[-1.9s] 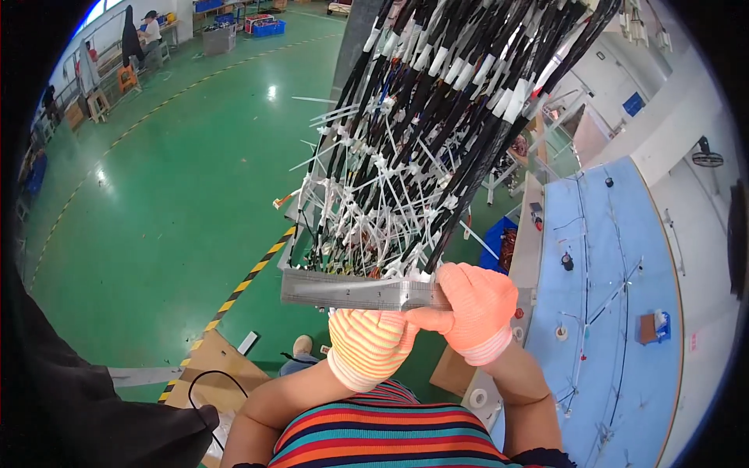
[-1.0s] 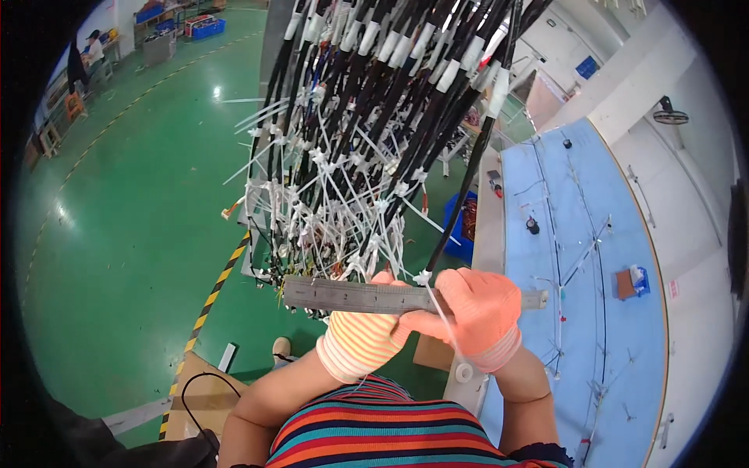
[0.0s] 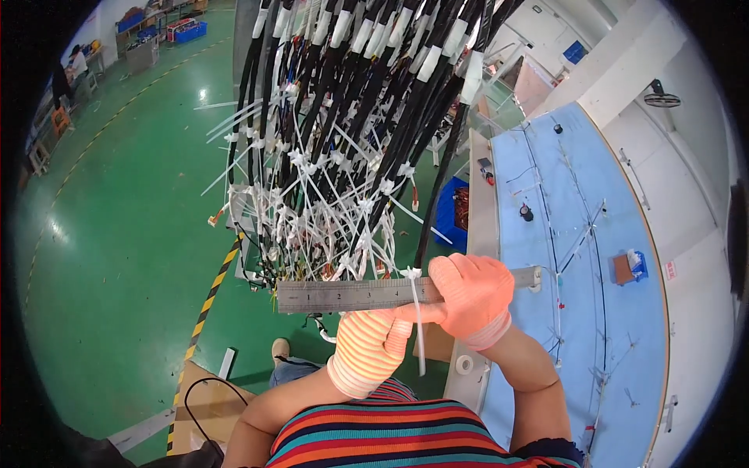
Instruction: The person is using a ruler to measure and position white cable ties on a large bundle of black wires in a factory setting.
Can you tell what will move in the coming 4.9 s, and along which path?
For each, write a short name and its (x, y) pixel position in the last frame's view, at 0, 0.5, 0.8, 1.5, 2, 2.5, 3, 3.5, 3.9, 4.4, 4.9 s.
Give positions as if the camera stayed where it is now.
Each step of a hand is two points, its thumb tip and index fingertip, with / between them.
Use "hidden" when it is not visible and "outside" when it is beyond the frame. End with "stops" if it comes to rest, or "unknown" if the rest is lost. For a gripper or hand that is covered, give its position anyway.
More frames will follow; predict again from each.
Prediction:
steel ruler: (407, 292) (403, 299) (401, 307) (490, 229) (486, 314) (393, 218) (424, 220) (346, 325) (347, 308) (343, 297) (335, 315)
black wire harness with white ties: (431, 211) (427, 213) (425, 212) (498, 160) hidden hidden hidden hidden hidden hidden hidden
black wire harness with white ties: hidden hidden hidden hidden hidden (359, 230) (378, 221) (365, 227) (365, 227) (379, 214) (365, 216)
left hand: (418, 319)/(429, 313) (407, 321)/(414, 314) (405, 330)/(410, 306) (345, 206)/(336, 182) (355, 206)/(340, 187) (326, 292)/(334, 287) (347, 312)/(344, 291) (331, 317)/(338, 305) (339, 322)/(343, 313) (340, 324)/(354, 321) (351, 332)/(343, 297)
right hand: (395, 313)/(455, 295) (396, 315)/(436, 278) (409, 297)/(427, 274) (467, 235)/(472, 226) (449, 292)/(442, 285) (341, 270)/(338, 267) (375, 269)/(367, 262) (351, 341)/(382, 300) (353, 328)/(383, 290) (331, 320)/(379, 282) (326, 336)/(364, 289)

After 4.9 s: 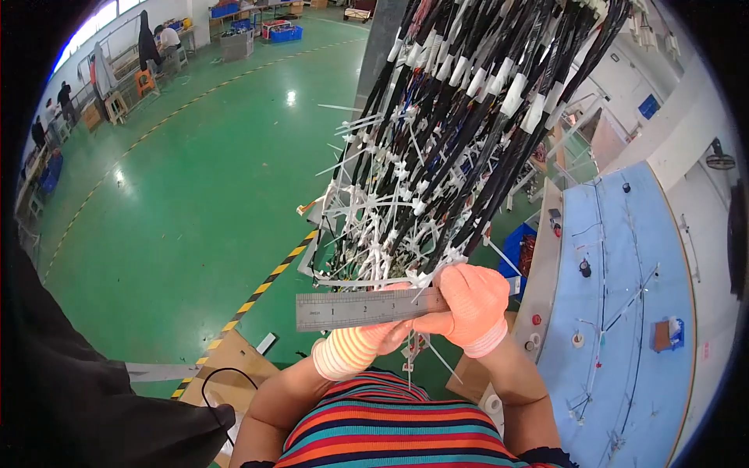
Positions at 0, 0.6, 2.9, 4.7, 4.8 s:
steel ruler: (415, 303) (427, 298) (475, 307) (453, 334) (449, 333)
black wire harness with white ties: (456, 228) (465, 225) (538, 236) hidden hidden
left hand: (421, 326)/(422, 293) (421, 306)/(426, 294) (481, 306)/(491, 284) (425, 215)/(423, 190) (426, 215)/(424, 195)
right hand: (402, 320)/(445, 287) (414, 314)/(456, 281) (465, 328)/(496, 339) (445, 346)/(472, 333) (443, 347)/(472, 331)

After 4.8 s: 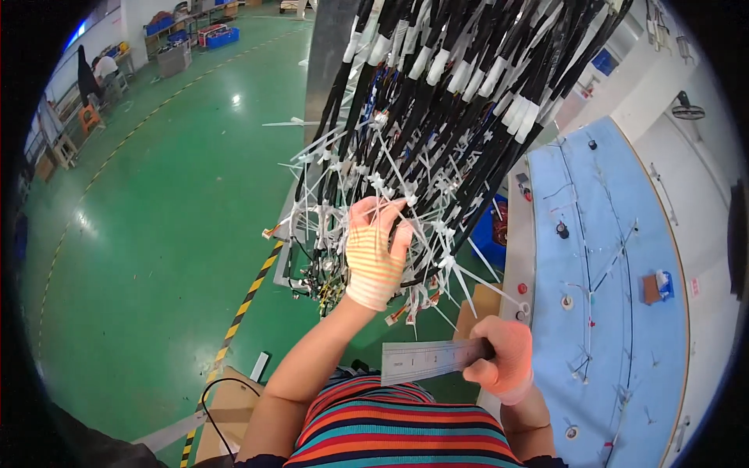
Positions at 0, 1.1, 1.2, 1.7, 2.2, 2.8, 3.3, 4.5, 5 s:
steel ruler: (456, 355) (402, 323) (400, 318) (382, 315) (383, 308) (397, 329) (383, 319) (385, 300) (390, 316)
black wire harness with white ties: hidden (440, 242) (435, 237) (413, 234) (409, 222) (396, 210) (372, 191) (518, 207) (518, 207)
black wire harness with white ties: hidden hidden hidden hidden hidden hidden hidden (447, 234) (431, 238)
left hand: (407, 227)/(402, 206) (407, 342)/(412, 314) (409, 345)/(414, 317) (387, 322)/(396, 307) (374, 317)/(413, 315) (377, 295)/(368, 278) (349, 279)/(335, 261) (364, 311)/(400, 303) (380, 309)/(387, 324)
right hand: (453, 371)/(479, 347) (405, 345)/(459, 318) (406, 348)/(459, 318) (380, 339)/(424, 297) (374, 336)/(423, 287) (394, 348)/(445, 311) (382, 351)/(422, 310) (369, 318)/(431, 292) (382, 334)/(433, 305)

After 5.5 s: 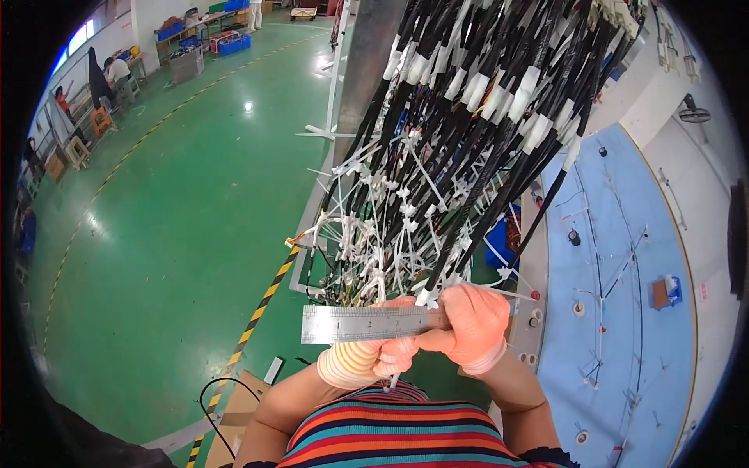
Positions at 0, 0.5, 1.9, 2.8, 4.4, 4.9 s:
steel ruler: (415, 321) (423, 312) (449, 314) (512, 229) (546, 290) (430, 420)
black wire harness with white ties: (449, 243) (448, 234) (466, 235) (486, 241) (543, 233) hidden
black wire harness with white ties: hidden hidden hidden hidden (443, 216) (424, 242)
left hand: (402, 321)/(412, 304) (421, 323)/(439, 320) (436, 320)/(434, 291) (447, 294)/(440, 284) (411, 266)/(415, 261) (379, 309)/(380, 292)
right hand: (408, 335)/(453, 310) (420, 322)/(468, 298) (451, 332)/(480, 310) (465, 263)/(461, 262) (529, 275)/(543, 263) (427, 414)/(458, 375)

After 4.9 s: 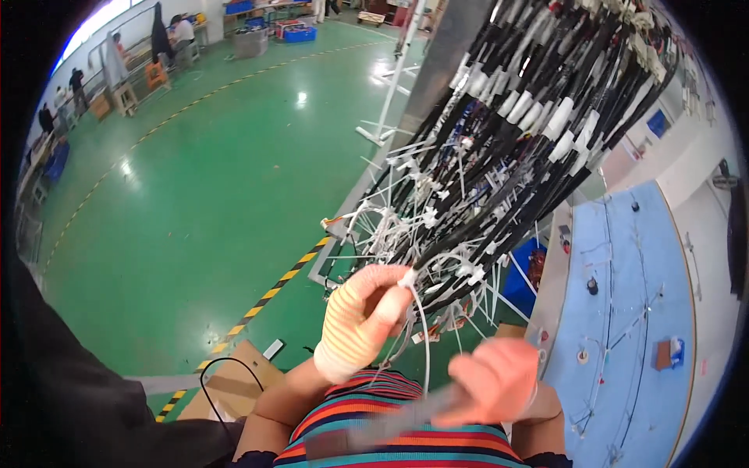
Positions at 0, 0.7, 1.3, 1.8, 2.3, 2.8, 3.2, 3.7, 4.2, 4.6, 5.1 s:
steel ruler: (427, 409) (425, 315) (442, 326) (426, 336) (500, 336) (481, 278) (422, 359) (422, 362) (422, 351) (525, 241) (556, 288)
black wire harness with white ties: (459, 236) (483, 254) (492, 256) (473, 258) (476, 262) (502, 276) (478, 269) (475, 268) (464, 257) (488, 250) (527, 281)
left hand: (405, 290)/(409, 275) (426, 334)/(430, 312) (434, 344)/(435, 335) (411, 328)/(431, 344) (420, 325)/(419, 356) (438, 347)/(430, 379) (409, 336)/(432, 366) (411, 353)/(446, 348) (415, 341)/(431, 354) (442, 316)/(459, 325) (470, 330)/(487, 342)
right hand: (425, 403)/(464, 370) (425, 338)/(476, 335) (427, 341)/(474, 310) (419, 362)/(463, 304) (478, 357)/(481, 315) (462, 322)/(492, 304) (429, 396)/(467, 331) (429, 379)/(459, 320) (428, 362)/(464, 316) (482, 277)/(470, 258) (498, 302)/(488, 312)

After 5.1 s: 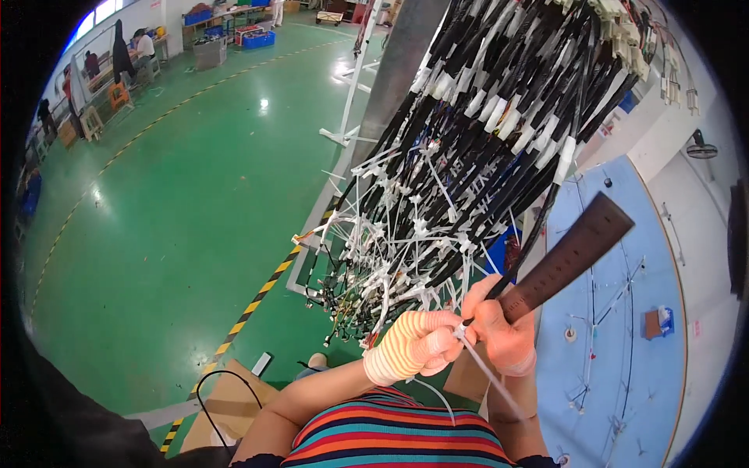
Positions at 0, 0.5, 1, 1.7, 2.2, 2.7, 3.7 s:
steel ruler: (536, 287) (568, 279) (395, 384) (388, 321) (446, 385) (502, 375) (461, 373)
black wire harness with white ties: (506, 281) (524, 258) hidden hidden hidden hidden hidden
black wire harness with white ties: hidden hidden (432, 248) (441, 252) (460, 253) (484, 243) (480, 254)
left hand: (453, 335)/(471, 344) (416, 265)/(405, 244) (377, 311)/(385, 292) (384, 334)/(388, 310) (389, 336)/(404, 313) (403, 384)/(413, 361) (425, 395)/(427, 379)
right hand: (478, 305)/(469, 316) (535, 293)/(529, 286) (407, 396)/(416, 372) (388, 342)/(425, 318) (436, 379)/(437, 364) (500, 392)/(471, 390) (457, 388)/(446, 389)

